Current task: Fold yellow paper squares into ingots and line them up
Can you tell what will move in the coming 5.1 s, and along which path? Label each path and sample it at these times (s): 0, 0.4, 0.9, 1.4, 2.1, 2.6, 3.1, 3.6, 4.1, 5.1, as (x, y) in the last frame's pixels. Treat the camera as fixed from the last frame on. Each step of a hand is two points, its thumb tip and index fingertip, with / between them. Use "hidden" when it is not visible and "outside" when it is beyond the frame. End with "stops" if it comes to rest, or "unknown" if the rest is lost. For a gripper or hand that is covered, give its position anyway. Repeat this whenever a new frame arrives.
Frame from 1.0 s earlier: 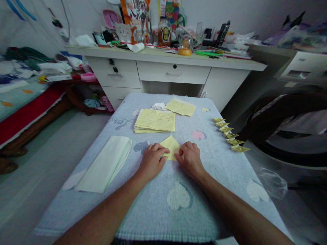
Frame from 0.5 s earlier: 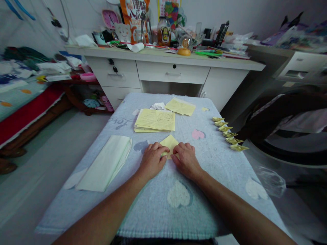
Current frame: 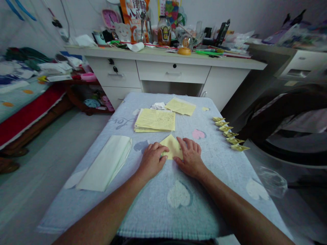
yellow paper square, partly folded: (171, 148) (173, 149) (171, 148) (171, 149) (178, 143) (174, 155) (173, 158) (174, 164) (173, 163) (171, 166)
left hand: (166, 156)/(169, 152) (165, 156)/(168, 152) (162, 155)/(164, 144) (165, 156)/(159, 135) (169, 149)/(169, 149) (169, 151)/(167, 147) (170, 151)/(170, 148) (170, 155)/(172, 148) (168, 157)/(172, 148) (169, 155)/(166, 147)
right hand: (175, 157)/(178, 138) (187, 161)/(183, 138) (176, 157)/(180, 139) (180, 156)/(179, 151) (174, 157)/(170, 148) (184, 148)/(186, 138) (180, 152)/(183, 146) (179, 153)/(179, 153) (177, 154)/(178, 153) (178, 154)/(181, 160)

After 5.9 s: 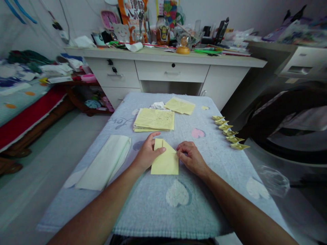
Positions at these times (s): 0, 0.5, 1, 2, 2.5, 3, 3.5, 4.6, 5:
left hand: (167, 148)/(160, 134) (164, 150)/(166, 138) (171, 182)/(174, 166) (168, 162)/(164, 168) (166, 162)/(166, 159) (163, 159)/(162, 161) (163, 158)/(161, 161) (163, 159)/(167, 158) (168, 163)/(167, 157)
right hand: (179, 152)/(179, 157) (184, 159)/(172, 156) (184, 162)/(171, 155) (177, 161)/(175, 162) (175, 160)/(173, 158) (173, 158)/(171, 157) (173, 158)/(170, 156) (173, 158)/(170, 156) (182, 159)/(171, 156)

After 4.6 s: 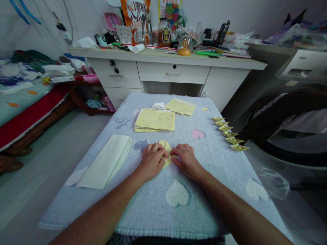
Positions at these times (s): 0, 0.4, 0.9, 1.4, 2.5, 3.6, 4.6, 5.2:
yellow paper square, partly folded: (166, 153) (166, 153) (166, 153) (165, 153) (165, 155) (165, 155) (167, 156) (164, 162)
left hand: (163, 159)/(167, 158) (169, 163)/(167, 158) (169, 163)/(166, 157) (168, 164)/(165, 157) (159, 170)/(166, 157) (165, 159)/(165, 151) (164, 160)/(168, 148) (166, 155)/(170, 145)
right hand: (173, 159)/(170, 156) (182, 160)/(171, 157) (177, 159)/(171, 156) (173, 159)/(170, 156) (176, 159)/(173, 153) (174, 159)/(172, 153) (172, 159)/(173, 149) (174, 157)/(173, 155)

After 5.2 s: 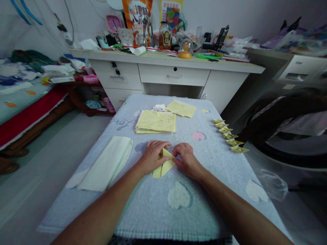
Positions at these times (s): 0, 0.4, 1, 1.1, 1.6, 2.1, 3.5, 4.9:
yellow paper square, partly folded: (165, 163) (168, 152) (170, 157) (170, 157) (171, 158) (171, 158) (170, 156) (169, 156)
left hand: (168, 157)/(171, 147) (164, 146)/(160, 147) (165, 151)/(167, 144) (165, 152)/(168, 144) (165, 154)/(172, 149) (166, 159)/(174, 157) (163, 161)/(167, 162) (161, 155)/(159, 158)
right hand: (175, 159)/(174, 157) (175, 154)/(176, 152) (176, 155)/(175, 149) (176, 155)/(175, 150) (177, 157)/(174, 150) (173, 168)/(171, 157) (175, 163)/(174, 161) (177, 154)/(178, 155)

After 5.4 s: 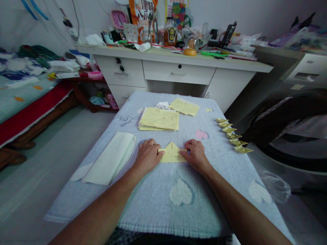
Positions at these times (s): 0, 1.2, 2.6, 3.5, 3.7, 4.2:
yellow paper square, partly folded: (172, 154) (172, 153) (172, 154) (172, 155) (172, 153) (175, 144)
left hand: (162, 152)/(159, 154) (169, 155)/(165, 156) (156, 154)/(159, 155) (167, 155)/(167, 142) (168, 152)/(169, 149) (178, 153)/(178, 146)
right hand: (181, 151)/(183, 153) (181, 162)/(173, 157) (194, 161)/(190, 159) (180, 155)/(181, 152) (181, 152)/(182, 151) (178, 156)/(177, 154)

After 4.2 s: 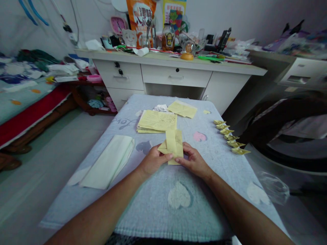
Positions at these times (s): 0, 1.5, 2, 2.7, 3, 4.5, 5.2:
left hand: (176, 156)/(176, 148) (168, 157)/(168, 159) (166, 152)/(165, 155) (164, 152)/(161, 154) (164, 151)/(160, 155) (169, 161)/(176, 158) (167, 153)/(166, 152)
right hand: (176, 159)/(175, 156) (188, 157)/(187, 159) (185, 152)/(186, 154) (185, 151)/(188, 154) (186, 150)/(188, 153) (184, 159)/(175, 157) (173, 167)/(168, 156)

